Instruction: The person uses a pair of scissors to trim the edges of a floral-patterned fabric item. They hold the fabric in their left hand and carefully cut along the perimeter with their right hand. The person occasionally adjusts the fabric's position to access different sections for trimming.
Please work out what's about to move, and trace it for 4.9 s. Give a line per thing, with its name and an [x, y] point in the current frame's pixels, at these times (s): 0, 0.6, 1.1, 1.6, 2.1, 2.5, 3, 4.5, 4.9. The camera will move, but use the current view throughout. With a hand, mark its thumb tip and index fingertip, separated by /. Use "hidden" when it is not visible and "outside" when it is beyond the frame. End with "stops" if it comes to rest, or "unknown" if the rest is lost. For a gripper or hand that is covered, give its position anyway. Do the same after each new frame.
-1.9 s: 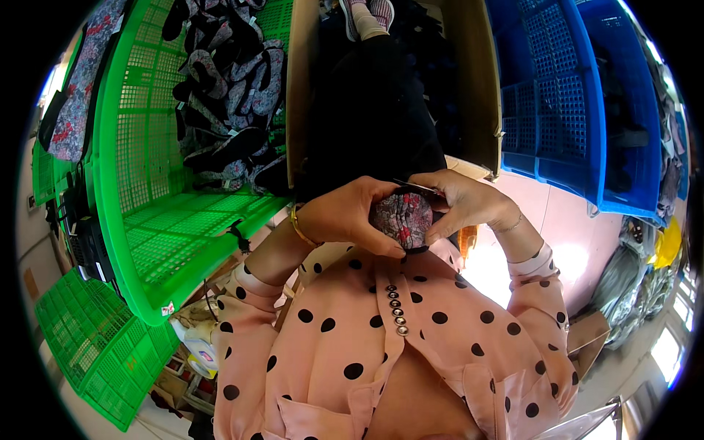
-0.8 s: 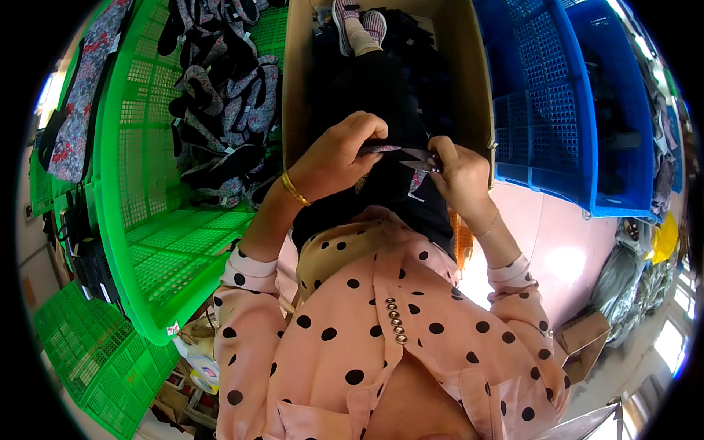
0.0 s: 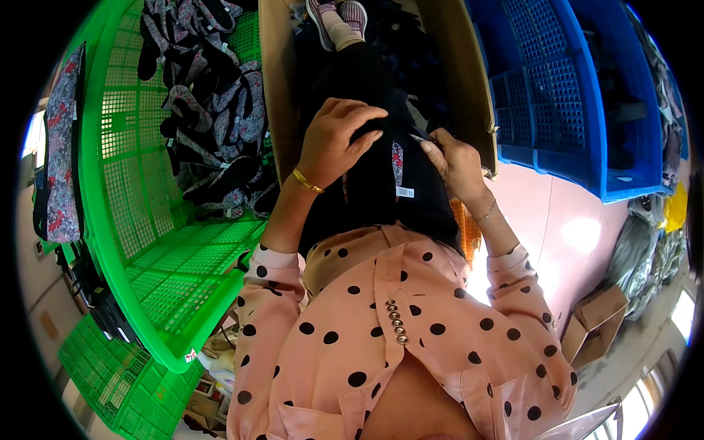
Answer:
small metal thread scissors: [425, 137] [408, 136] [416, 114] [423, 160] [429, 208] [409, 212] [410, 187] [429, 235] [413, 129]
floral fabric shoe upper with black lining: [374, 165] [374, 166] [372, 162] [342, 173] [365, 182] [358, 185] [346, 186] [409, 268] [398, 168]
left hand: [374, 132]/[379, 117] [383, 129]/[377, 125] [339, 107]/[337, 94] [334, 142]/[328, 130] [379, 217]/[373, 197] [416, 231]/[390, 197] [396, 221]/[379, 194] [403, 275]/[403, 254] [386, 167]/[386, 152]
right hand: [419, 146]/[433, 145] [404, 146]/[426, 146] [412, 121]/[415, 129] [404, 174]/[413, 143] [415, 218]/[412, 185] [400, 220]/[398, 193] [407, 197]/[416, 187] [410, 266]/[399, 259] [400, 161]/[402, 162]

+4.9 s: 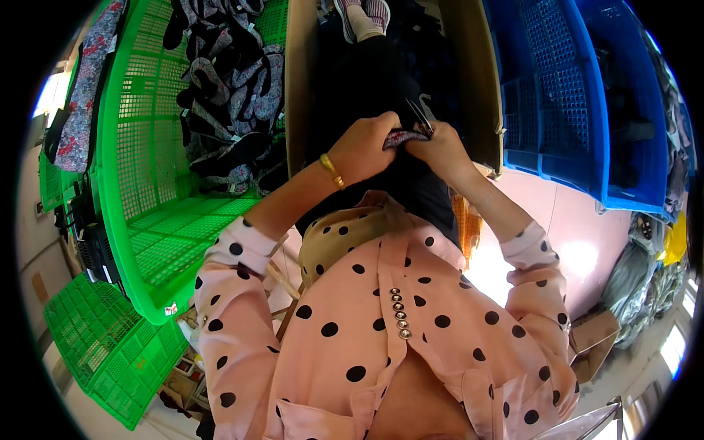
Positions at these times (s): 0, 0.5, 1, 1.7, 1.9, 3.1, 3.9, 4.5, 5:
small metal thread scissors: [422, 115] [415, 143] [415, 116] [615, 134] [619, 145] [446, 133] [448, 170] [429, 176] [446, 178]
floral fabric shoe upper with black lining: [405, 148] [401, 150] [395, 135] [582, 105] [643, 90] hidden hidden hidden hidden
floral fabric shoe upper with black lining: hidden hidden hidden hidden hidden [374, 166] [407, 192] [402, 198] [397, 198]
left hand: [393, 148]/[394, 134] [391, 139]/[391, 124] [382, 134]/[387, 107] [270, 156]/[267, 156] [290, 173]/[283, 162] [376, 213]/[379, 207] [406, 184]/[403, 165] [405, 163]/[393, 165] [379, 145]/[380, 154]
right hand: [407, 144]/[409, 146] [411, 172]/[415, 142] [408, 124]/[425, 120] [601, 125]/[585, 123] [631, 151]/[606, 139] [428, 139]/[435, 145] [429, 186]/[424, 171] [423, 185]/[446, 181] [436, 183]/[445, 178]

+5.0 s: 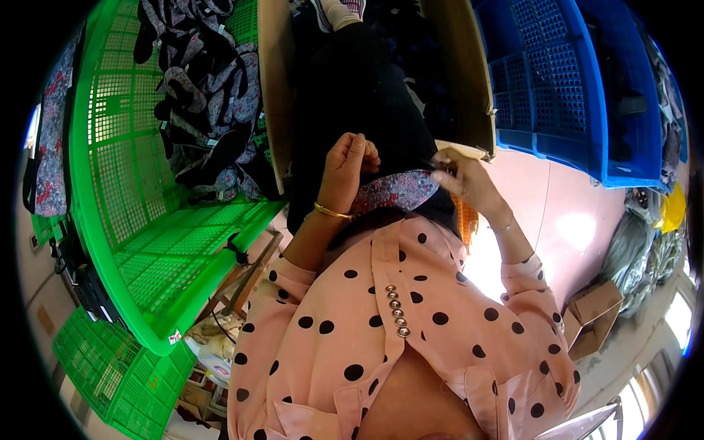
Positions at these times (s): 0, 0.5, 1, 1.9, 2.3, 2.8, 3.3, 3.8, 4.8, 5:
small metal thread scissors: [440, 166] [465, 136] [402, 130] [434, 172] [421, 164] [414, 152] [447, 136] [426, 160] [427, 186] [415, 181]
floral fabric shoe upper with black lining: [391, 192] [391, 173] [363, 146] [361, 169] [371, 169] [368, 169] [379, 165] [389, 173] [408, 227] [386, 225]
left hand: [367, 138]/[368, 147] [390, 169]/[386, 134] [332, 121]/[337, 98] [404, 142]/[402, 135] [419, 137]/[398, 136] [424, 141]/[410, 138] [383, 150]/[379, 132] [392, 165]/[394, 152] [393, 216]/[409, 197] [373, 269]/[390, 198]
right hand: [430, 172]/[439, 166] [445, 145]/[436, 144] [386, 136]/[391, 114] [436, 180]/[437, 188] [417, 167]/[420, 177] [407, 157]/[412, 169] [451, 138]/[437, 154] [409, 167]/[428, 153] [426, 230]/[405, 206] [398, 225]/[390, 207]

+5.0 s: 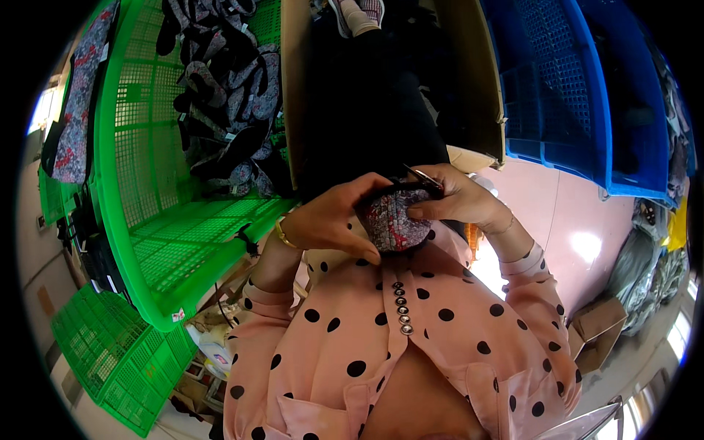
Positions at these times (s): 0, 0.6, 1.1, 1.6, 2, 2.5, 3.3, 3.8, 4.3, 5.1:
small metal thread scissors: [425, 177] [416, 184] [421, 137] [427, 141] [439, 100] [439, 99] [441, 112] [441, 100] [435, 180] [409, 200]
floral fabric shoe upper with black lining: [396, 218] [397, 205] [398, 141] [395, 155] [399, 150] [400, 151] [399, 145] [394, 143] [371, 145] [356, 142]
left hand: [381, 258]/[400, 194] [386, 242]/[405, 208] [380, 118]/[378, 108] [362, 126]/[370, 120] [371, 129]/[375, 120] [403, 128]/[404, 120] [387, 93]/[389, 94] [375, 154]/[379, 138] [329, 120]/[333, 106] [407, 180]/[384, 145]
right hand: [407, 218]/[400, 201] [409, 239]/[394, 209] [416, 145]/[426, 135] [431, 141]/[436, 122] [419, 108]/[421, 120] [422, 102]/[425, 120] [431, 114]/[442, 125] [430, 114]/[426, 113] [416, 186]/[421, 147] [405, 197]/[401, 165]

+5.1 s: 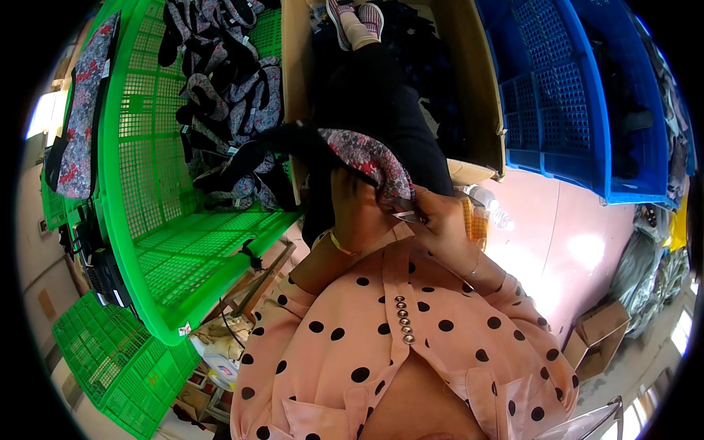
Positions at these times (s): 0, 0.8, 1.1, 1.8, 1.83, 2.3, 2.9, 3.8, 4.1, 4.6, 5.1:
small metal thread scissors: [410, 217] [439, 169] [437, 227] [444, 150] [443, 142] [436, 142] [439, 127] [571, 103] [470, 92] hidden hidden
floral fabric shoe upper with black lining: [357, 159] [384, 182] [425, 245] [431, 187] [429, 181] [426, 160] [418, 154] hidden hidden hidden hidden
floral fabric shoe upper with black lining: [233, 167] [233, 167] [233, 167] [233, 167] [233, 167] [233, 167] [233, 167] [257, 147] [248, 106] [358, 157] [406, 173]
left hand: [409, 196]/[386, 163] [400, 231]/[401, 206] [420, 279]/[420, 250] [420, 187]/[420, 173] [420, 176]/[418, 164] [408, 135]/[405, 126] [401, 147]/[401, 128] [251, 159]/[244, 152] [259, 130]/[242, 122] [417, 178]/[412, 164] [416, 168]/[400, 142]
right hand: [406, 214]/[403, 182] [428, 167]/[426, 142] [426, 264]/[428, 226] [429, 177]/[428, 174] [429, 166]/[430, 165] [426, 160]/[433, 137] [431, 135]/[441, 129] [584, 103]/[559, 104] [478, 91]/[455, 104] [457, 112]/[467, 125] [452, 154]/[462, 153]

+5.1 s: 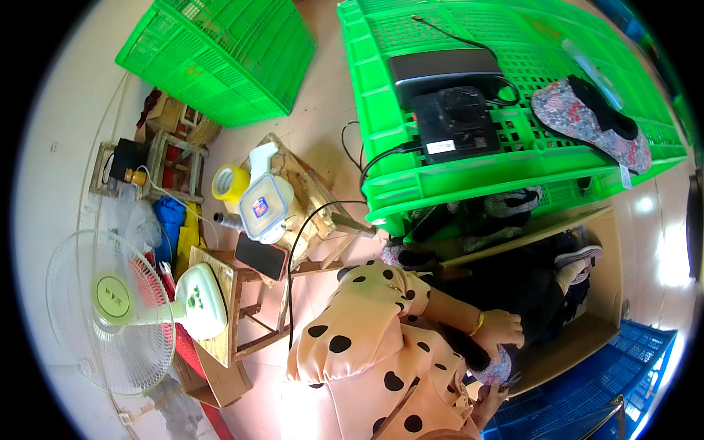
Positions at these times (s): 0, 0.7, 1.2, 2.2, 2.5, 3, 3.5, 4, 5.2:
small metal thread scissors: hidden hidden [486, 390] [483, 382] [478, 372] [475, 384] [524, 401] [539, 388] [494, 390]
floral fabric shoe upper with black lining: [489, 357] [475, 360] [477, 364] [476, 375] [475, 374] [475, 372] [523, 374] [519, 358] [502, 345]
left hand: [495, 365]/[509, 349] [497, 358]/[490, 356] [489, 357]/[492, 353] [482, 361]/[484, 360] [483, 358]/[488, 359] [476, 370]/[499, 358] [532, 349]/[546, 342] [530, 324]/[543, 318] [486, 324]/[500, 316]
right hand: [497, 378]/[497, 383] [489, 377]/[494, 371] [475, 381]/[481, 374] [478, 382]/[478, 388] [474, 374]/[475, 386] [468, 376]/[469, 375] [525, 393]/[526, 382] [538, 379]/[531, 375] [495, 396]/[483, 385]

